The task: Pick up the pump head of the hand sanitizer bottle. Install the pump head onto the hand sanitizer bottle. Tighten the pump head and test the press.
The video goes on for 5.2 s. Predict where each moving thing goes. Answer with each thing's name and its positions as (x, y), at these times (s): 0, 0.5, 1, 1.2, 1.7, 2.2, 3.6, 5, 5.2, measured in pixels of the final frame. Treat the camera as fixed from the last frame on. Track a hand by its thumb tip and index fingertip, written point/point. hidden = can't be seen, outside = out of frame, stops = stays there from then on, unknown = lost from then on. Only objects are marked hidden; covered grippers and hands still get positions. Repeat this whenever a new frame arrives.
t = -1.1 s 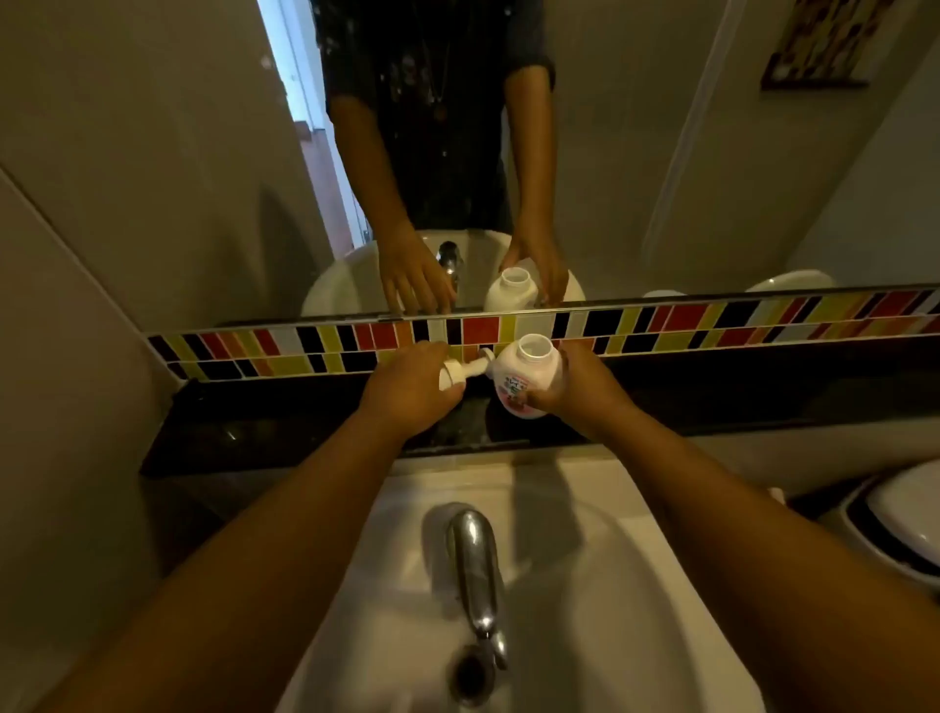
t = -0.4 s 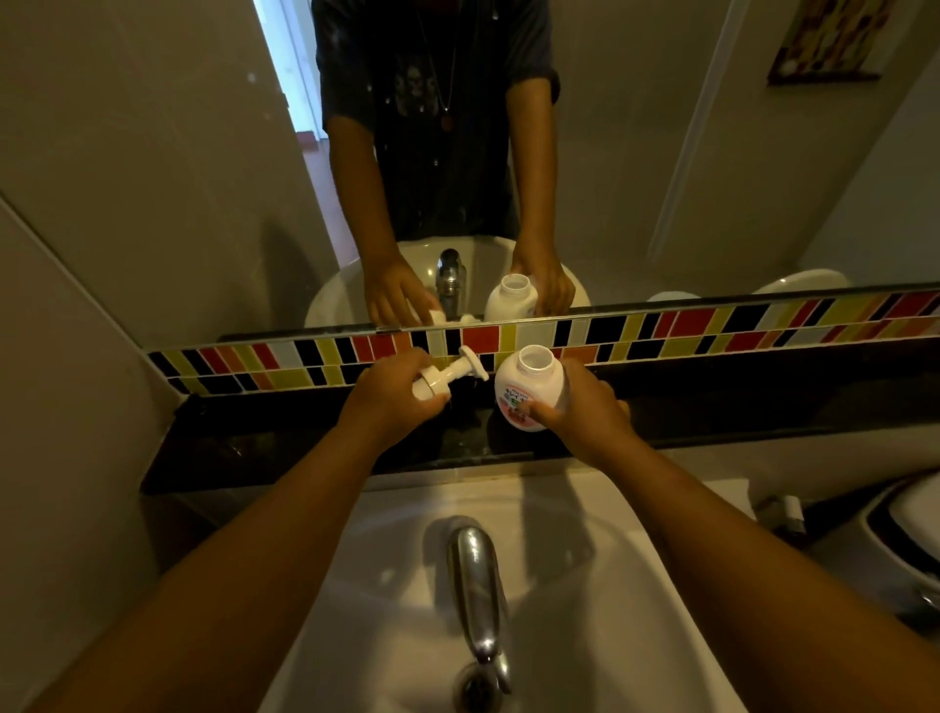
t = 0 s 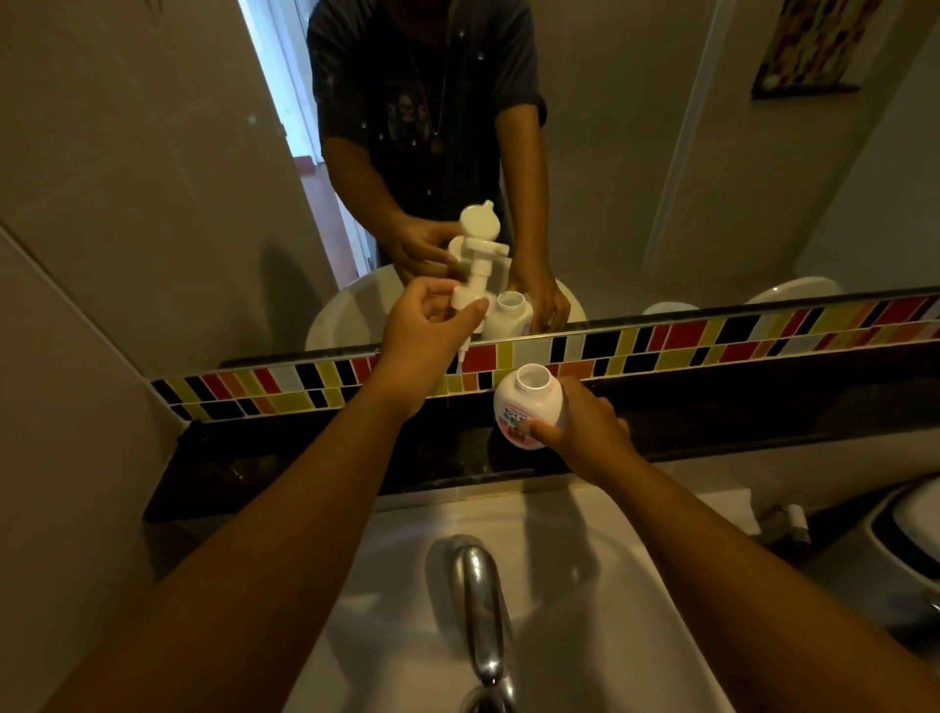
white pump head: (474, 287) (518, 301) (537, 340) (533, 350) (534, 361) stops
left hand: (480, 300)/(459, 285) (532, 328)/(503, 309) (544, 368)/(522, 341) (540, 376)/(522, 346) (530, 407)/(520, 356) (522, 418)/(520, 376) stops
right hand: (515, 424)/(542, 386) (515, 422)/(544, 386) (517, 420)/(548, 383) (516, 421)/(547, 384) (522, 424)/(544, 381) (531, 391)/(529, 352) (523, 405)/(535, 364) (531, 430)/(546, 379) (534, 393)/(546, 344)

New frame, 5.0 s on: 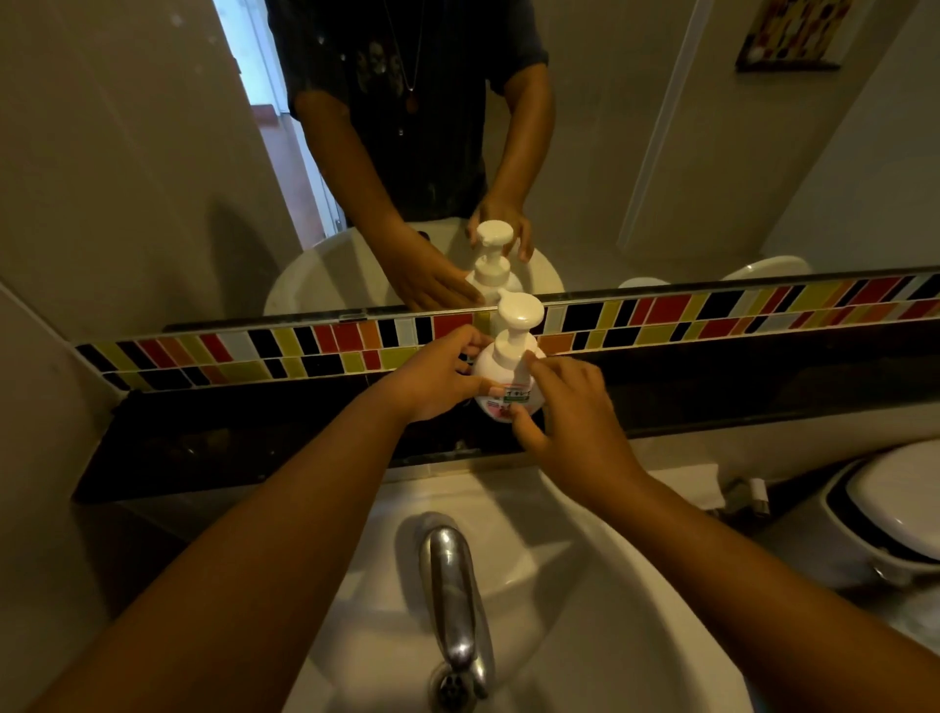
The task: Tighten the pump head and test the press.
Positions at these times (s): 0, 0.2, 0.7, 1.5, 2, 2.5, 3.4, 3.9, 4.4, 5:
white pump head: (514, 329) (517, 329) (516, 329) (521, 332) (522, 332) (522, 329) (487, 327) (485, 325) (487, 325) (447, 323)
white hand sanitizer bottle with pink label: (508, 385) (510, 385) (509, 385) (512, 389) (509, 387) (508, 384) (485, 382) (484, 383) (484, 382) (444, 381)
left hand: (502, 388)/(497, 347) (502, 391)/(496, 347) (503, 389)/(497, 347) (506, 389)/(503, 349) (510, 388)/(504, 346) (506, 381)/(502, 343) (478, 387)/(470, 347) (478, 387)/(469, 344) (479, 386)/(471, 341) (436, 386)/(424, 342)
right hand: (509, 406)/(526, 352) (512, 366)/(527, 315) (502, 407)/(528, 353) (507, 365)/(514, 329) (500, 358)/(523, 335) (499, 349)/(528, 331) (482, 326)/(514, 262) (483, 324)/(493, 286) (472, 354)/(508, 281) (461, 384)/(475, 340)

